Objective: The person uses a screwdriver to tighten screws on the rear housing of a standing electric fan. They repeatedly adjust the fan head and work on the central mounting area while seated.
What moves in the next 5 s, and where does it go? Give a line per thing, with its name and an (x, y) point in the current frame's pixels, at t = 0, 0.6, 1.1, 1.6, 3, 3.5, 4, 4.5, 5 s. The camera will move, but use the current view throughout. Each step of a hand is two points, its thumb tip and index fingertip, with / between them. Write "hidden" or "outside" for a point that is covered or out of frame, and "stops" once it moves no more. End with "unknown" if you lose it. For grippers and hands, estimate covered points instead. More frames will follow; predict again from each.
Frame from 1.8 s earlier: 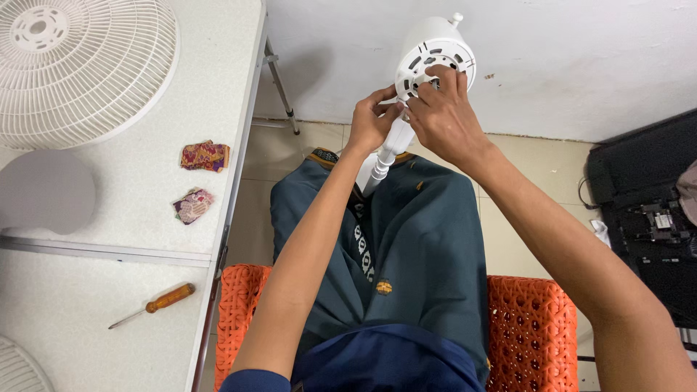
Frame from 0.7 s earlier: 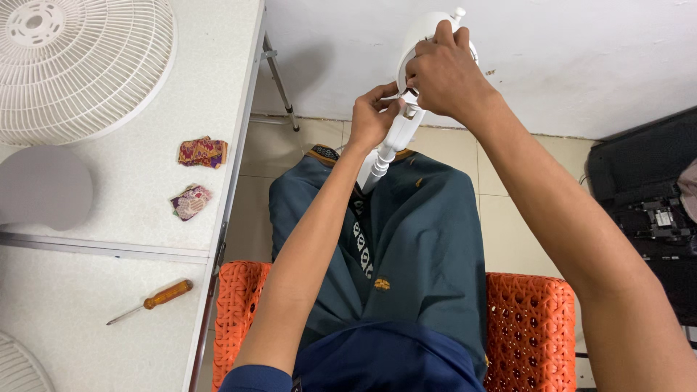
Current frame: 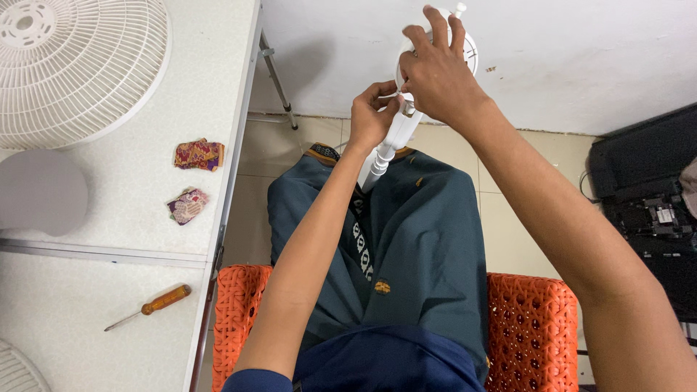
white standing fan motor head: (436, 54) (434, 57) (434, 56) (433, 58) (416, 56) (425, 57) stops
left hand: (400, 97)/(397, 84) (396, 100)/(397, 85) (392, 102)/(396, 82) (391, 93)/(397, 86) (387, 103)/(397, 108) (382, 107)/(384, 100) (383, 100)/(387, 92) stops
right hand: (406, 85)/(417, 77) (399, 115)/(401, 108) (400, 128)/(401, 104) (402, 124)/(402, 104) (400, 48)/(404, 26) (409, 52)/(417, 27) (408, 53)/(415, 25) (405, 58)/(413, 27) (419, 35)/(439, 16)

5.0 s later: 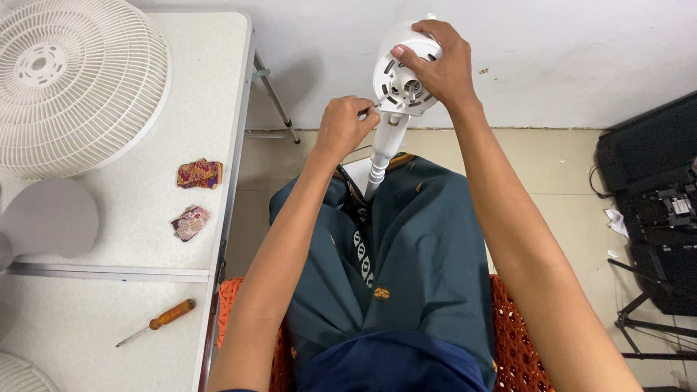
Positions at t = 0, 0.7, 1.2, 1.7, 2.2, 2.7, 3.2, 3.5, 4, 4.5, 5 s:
small dark metal tool: (365, 111) (364, 110) (356, 119) (371, 125) (382, 124) (360, 123) (358, 125) (357, 123) (353, 115) stops
left hand: (375, 116)/(374, 110) (376, 110)/(373, 109) (368, 119)/(366, 119) (375, 131)/(371, 120) (386, 130)/(382, 122) (364, 130)/(361, 115) (362, 131)/(359, 120) (359, 125)/(359, 118) (347, 112)/(358, 113) (346, 120)/(355, 116) (347, 120)/(356, 115)

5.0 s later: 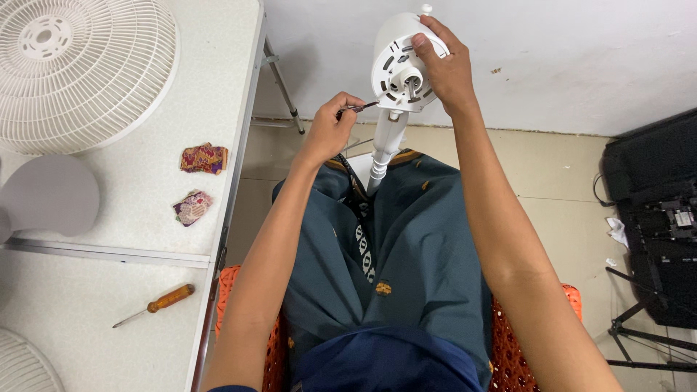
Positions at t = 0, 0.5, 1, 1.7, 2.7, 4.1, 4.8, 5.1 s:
small dark metal tool: (358, 108) (359, 109) (358, 109) (364, 120) (352, 112) (377, 118) (382, 113) (384, 114)
left hand: (352, 110)/(362, 105) (360, 113)/(368, 105) (364, 111)/(370, 103) (373, 111)/(373, 102) (366, 109)/(370, 104) (386, 125)/(397, 125) (397, 117)/(396, 120) (400, 113)/(397, 117)

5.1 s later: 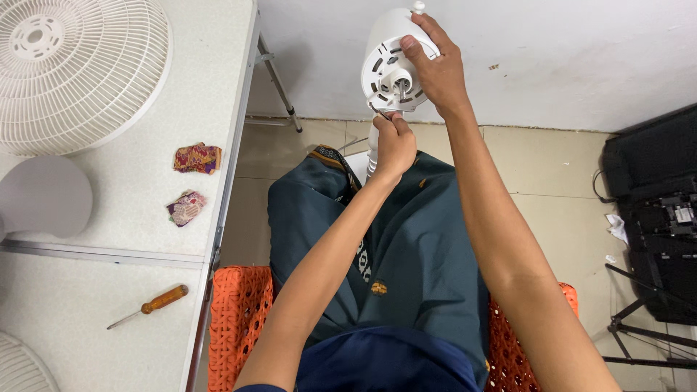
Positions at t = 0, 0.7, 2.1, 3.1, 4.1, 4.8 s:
white standing fan motor head: (399, 61) (402, 61) (407, 56) (401, 58) (387, 76) (387, 76)
small dark metal tool: (381, 114) (365, 125) (359, 92) (361, 93) (276, 156) (206, 195)
thin white plastic strip: hidden hidden hidden hidden (285, 137) (206, 170)
left hand: (398, 114)/(395, 118) (371, 128)/(383, 132) (382, 87)/(377, 90) (383, 87)/(381, 103) (283, 150)/(296, 156) (210, 185)/(229, 196)
right hand: (404, 41)/(412, 19) (408, 36)/(417, 15) (390, 104)/(399, 81) (379, 104)/(387, 93) (285, 141)/(264, 146) (207, 176)/(202, 185)

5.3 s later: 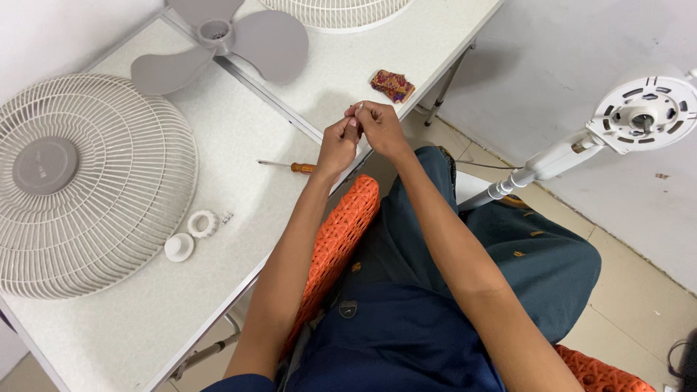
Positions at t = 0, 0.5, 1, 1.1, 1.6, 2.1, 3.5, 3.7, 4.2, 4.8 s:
small dark metal tool: (348, 126) (325, 136) (310, 141) (309, 143) (307, 142) (301, 139) (273, 144) stops
thin white plastic strip: (359, 106) (336, 120) (323, 127) (321, 128) (318, 130) (319, 125) (212, 206) (219, 207) (228, 199) (226, 198)
left hand: (355, 119)/(364, 134) (333, 130)/(336, 121) (319, 140)/(319, 129) (316, 142)/(316, 130) (314, 136)/(316, 135) (308, 138)/(305, 126) (222, 202)/(218, 196) (230, 199)/(227, 195) (238, 194)/(236, 188) (235, 190)/(232, 184)
right hand: (358, 110)/(348, 118) (336, 120)/(332, 116) (333, 116)/(327, 124) (330, 118)/(324, 127) (323, 117)/(324, 131) (328, 116)/(323, 126) (251, 194)/(245, 190) (249, 206)/(241, 200) (257, 202)/(247, 196) (260, 197)/(257, 194)

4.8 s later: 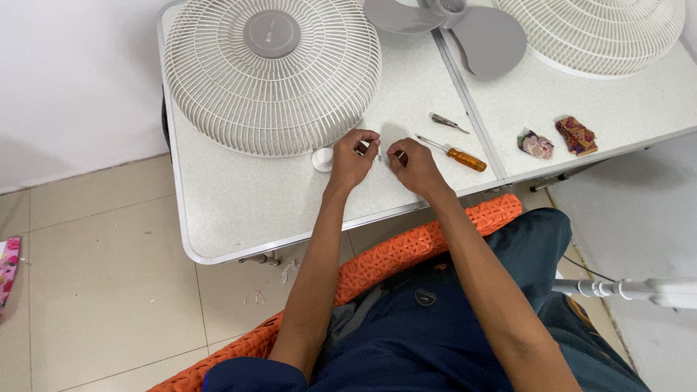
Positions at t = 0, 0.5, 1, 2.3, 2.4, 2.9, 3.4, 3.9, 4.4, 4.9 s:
orange-handled screwdriver: (454, 154) (454, 154) (454, 154) (519, 152) (547, 167) (673, 300) outside outside outside outside
thin white plastic strip: (366, 144) (364, 145) (390, 155) (457, 141) (489, 152) hidden hidden hidden hidden hidden
small metal screw: (381, 157) (380, 160) (419, 138) (468, 129) (504, 130) (645, 244) outside outside outside outside
left hand: (378, 142)/(378, 136) (377, 141)/(377, 136) (409, 149)/(410, 144) (457, 126)/(463, 130) (490, 127)/(496, 132) (628, 232)/(628, 240) (695, 297)/(685, 306) outside/(693, 298) outside/(696, 292) outside
right hand: (391, 161)/(389, 157) (381, 168)/(381, 156) (419, 151)/(420, 143) (520, 167)/(528, 156) (545, 182)/(553, 169) (673, 317)/(682, 303) outside outside (695, 368)/outside outside

